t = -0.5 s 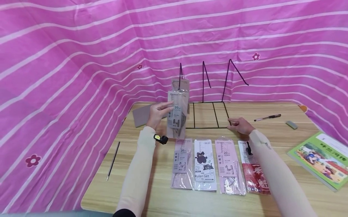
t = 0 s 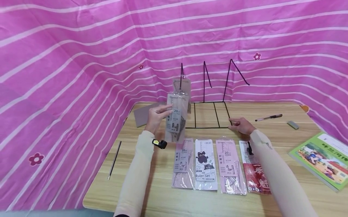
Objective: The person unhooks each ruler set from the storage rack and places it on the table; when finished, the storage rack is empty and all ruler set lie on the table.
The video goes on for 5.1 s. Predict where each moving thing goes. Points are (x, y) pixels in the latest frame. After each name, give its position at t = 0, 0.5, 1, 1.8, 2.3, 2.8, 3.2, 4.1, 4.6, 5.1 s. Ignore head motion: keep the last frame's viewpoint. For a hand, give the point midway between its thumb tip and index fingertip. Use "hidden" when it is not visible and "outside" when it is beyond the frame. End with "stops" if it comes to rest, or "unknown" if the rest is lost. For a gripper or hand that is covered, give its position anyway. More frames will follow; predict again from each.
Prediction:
pink ruler set in clear packet: (176, 119) (164, 139) (161, 157) (162, 159) stops
pale blue-gray ruler set in clear packet: (183, 89) (183, 89) (183, 89) (183, 89) (183, 89) (183, 89) (187, 93) (189, 94) (189, 101) (192, 107)
left hand: (170, 108) (160, 126) (158, 142) (160, 146) (159, 142) (167, 104) (174, 92) (175, 92) (173, 94) (171, 99)

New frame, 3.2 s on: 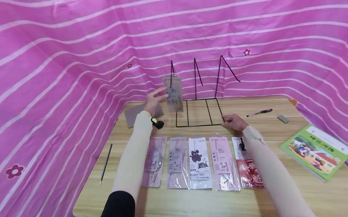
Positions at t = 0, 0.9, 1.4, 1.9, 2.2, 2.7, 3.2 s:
pale blue-gray ruler set in clear packet: (174, 94) (176, 96) (174, 103) (173, 110) (172, 114) (171, 121) (149, 144)
left hand: (165, 91) (166, 90) (164, 92) (162, 98) (161, 101) (157, 106) (142, 125)

